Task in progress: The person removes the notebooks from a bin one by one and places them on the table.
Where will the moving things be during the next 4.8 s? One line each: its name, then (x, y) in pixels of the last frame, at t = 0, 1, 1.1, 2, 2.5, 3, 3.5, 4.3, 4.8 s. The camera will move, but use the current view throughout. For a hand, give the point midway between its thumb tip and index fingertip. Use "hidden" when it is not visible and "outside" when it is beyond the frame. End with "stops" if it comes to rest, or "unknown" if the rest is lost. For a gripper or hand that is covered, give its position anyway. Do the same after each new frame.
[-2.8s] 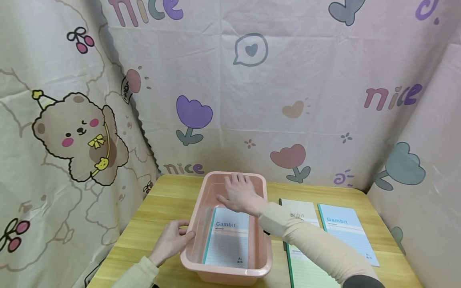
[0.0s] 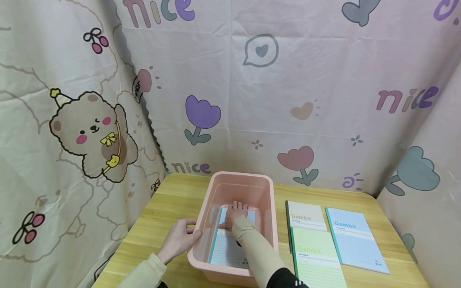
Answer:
light blue Gambit notebook: (232, 238) (232, 237) (232, 237) (233, 235) (237, 233) (240, 228) (242, 222) (246, 198) (279, 189)
right hand: (220, 220) (221, 219) (221, 220) (217, 216) (220, 213) (219, 209) (219, 200) (222, 173) (251, 163)

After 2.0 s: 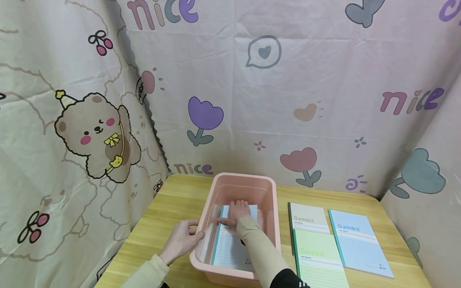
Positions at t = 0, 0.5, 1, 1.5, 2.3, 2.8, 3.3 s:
light blue Gambit notebook: (236, 237) (239, 234) (242, 230) (244, 223) (249, 200) (282, 191) (342, 227)
right hand: (219, 217) (222, 214) (221, 210) (222, 201) (224, 174) (253, 164) (311, 199)

